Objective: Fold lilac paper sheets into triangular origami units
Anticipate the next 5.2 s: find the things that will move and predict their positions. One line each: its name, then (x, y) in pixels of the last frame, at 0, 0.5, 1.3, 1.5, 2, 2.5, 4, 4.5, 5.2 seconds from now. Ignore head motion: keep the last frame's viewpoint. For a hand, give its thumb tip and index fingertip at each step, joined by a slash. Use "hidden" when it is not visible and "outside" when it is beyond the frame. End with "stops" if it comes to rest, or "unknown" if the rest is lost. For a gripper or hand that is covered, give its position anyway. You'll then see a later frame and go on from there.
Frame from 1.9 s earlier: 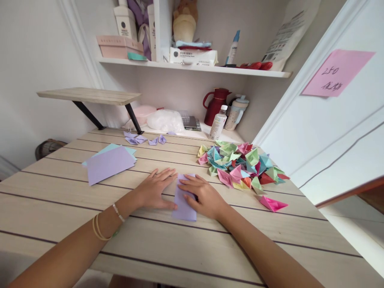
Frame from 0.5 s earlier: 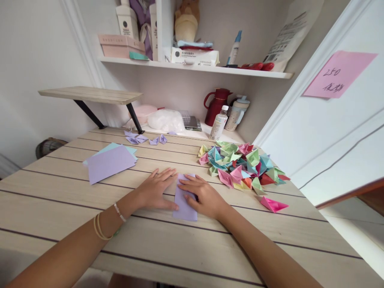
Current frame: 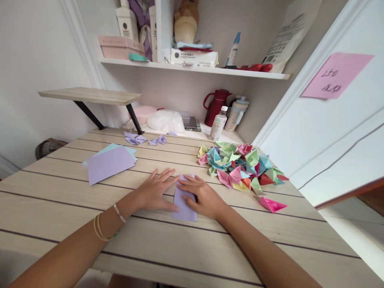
folded lilac paper sheet: (185, 198) (185, 197) (184, 197) (184, 197) (185, 197) (185, 198) (183, 185) (187, 190) (182, 199)
right hand: (187, 200)/(177, 187) (191, 204)/(184, 186) (197, 216)/(193, 182) (199, 224)/(192, 179) (198, 225)/(191, 176) (198, 225)/(195, 170) (192, 214)/(185, 197) (195, 196)/(196, 198) (196, 194)/(197, 202)

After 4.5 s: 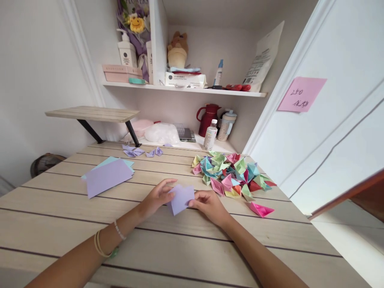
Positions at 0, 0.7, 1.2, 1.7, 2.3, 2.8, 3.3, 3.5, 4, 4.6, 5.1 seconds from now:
folded lilac paper sheet: (182, 199) (177, 208) (181, 207) (182, 202) (180, 202) (182, 198) (183, 199) (183, 200) (183, 202) (184, 203) (189, 209)
left hand: (175, 194)/(178, 182) (177, 198)/(179, 197) (178, 197)/(178, 196) (177, 194)/(177, 194) (176, 202)/(181, 201) (176, 195)/(174, 193) (176, 194)/(175, 192) (176, 194)/(175, 192) (176, 194)/(175, 193) (176, 193)/(175, 193) (179, 198)/(179, 200)
right hand: (189, 204)/(190, 207) (189, 202)/(191, 211) (191, 196)/(196, 185) (193, 197)/(197, 183) (192, 199)/(192, 200) (194, 196)/(193, 191) (195, 193)/(195, 192) (195, 193)/(194, 192) (195, 192)/(194, 193) (195, 192)/(195, 194) (197, 193)/(200, 197)

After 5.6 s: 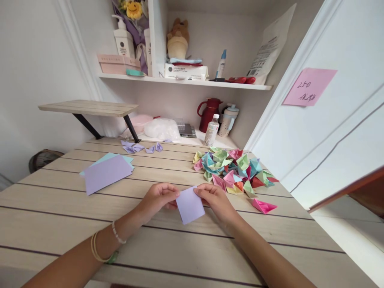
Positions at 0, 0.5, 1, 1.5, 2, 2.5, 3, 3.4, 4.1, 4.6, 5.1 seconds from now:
folded lilac paper sheet: (190, 206) (192, 218) (192, 218) (187, 221) (188, 209) (184, 214) (183, 188) (186, 187) (179, 180) (182, 183) (188, 187)
left hand: (180, 192)/(180, 195) (185, 206)/(183, 211) (184, 206)/(182, 212) (184, 207)/(181, 211) (183, 199)/(180, 203) (182, 197)/(183, 195) (175, 184)/(175, 181) (177, 191)/(175, 182) (173, 185)/(174, 182) (180, 194)/(184, 191) (184, 204)/(188, 191)
right hand: (196, 190)/(196, 195) (192, 200)/(194, 205) (191, 200)/(193, 204) (189, 204)/(189, 209) (192, 195)/(193, 201) (191, 199)/(191, 206) (191, 200)/(193, 172) (194, 192)/(200, 169) (191, 204)/(188, 181) (192, 201)/(193, 198) (196, 189)/(200, 194)

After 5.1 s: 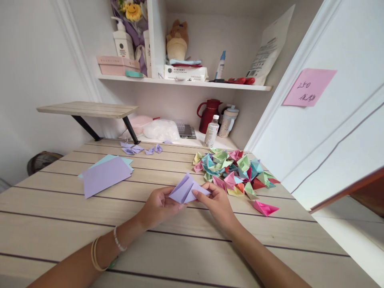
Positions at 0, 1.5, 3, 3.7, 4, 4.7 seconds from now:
folded lilac paper sheet: (188, 190) (180, 191) (178, 187) (183, 187) (182, 179) (185, 181)
left hand: (184, 207)/(188, 194) (184, 201)/(184, 199) (180, 198)/(178, 199) (179, 193)/(181, 197) (176, 188)/(179, 196) (179, 198)/(180, 185)
right hand: (196, 192)/(200, 197) (192, 195)/(193, 191) (201, 188)/(198, 183) (188, 197)/(187, 200) (189, 200)/(194, 179) (198, 191)/(197, 194)

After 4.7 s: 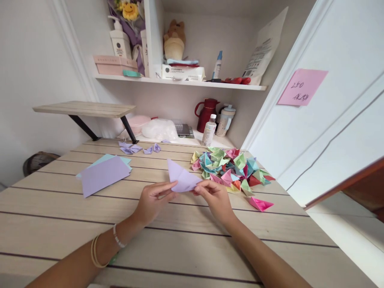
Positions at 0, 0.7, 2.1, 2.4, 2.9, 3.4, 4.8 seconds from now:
left hand: (177, 196)/(178, 183) (182, 196)/(180, 190) (185, 199)/(183, 201) (183, 197)/(183, 199) (182, 195)/(181, 197) (184, 197)/(182, 198) (180, 192)/(179, 193)
right hand: (195, 189)/(194, 191) (195, 184)/(198, 189) (192, 189)/(190, 190) (192, 188)/(192, 181) (187, 195)/(190, 182) (188, 193)/(187, 189) (205, 179)/(201, 180)

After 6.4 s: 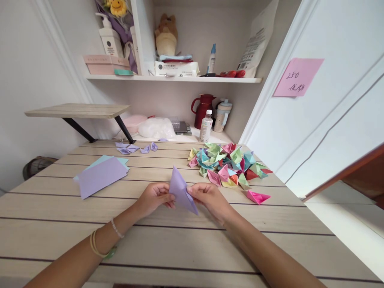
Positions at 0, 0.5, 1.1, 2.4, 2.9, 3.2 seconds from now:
folded lilac paper sheet: (181, 192) (182, 197) (187, 206) (177, 204) (177, 211) (179, 203)
left hand: (176, 198)/(176, 196) (174, 196)/(175, 196) (176, 200)/(179, 196) (174, 192)/(174, 187) (176, 194)/(175, 200) (175, 193)/(175, 198)
right hand: (189, 190)/(188, 197) (188, 202)/(182, 182) (189, 200)/(177, 195) (184, 196)/(179, 189) (183, 196)/(183, 201) (187, 189)/(186, 194)

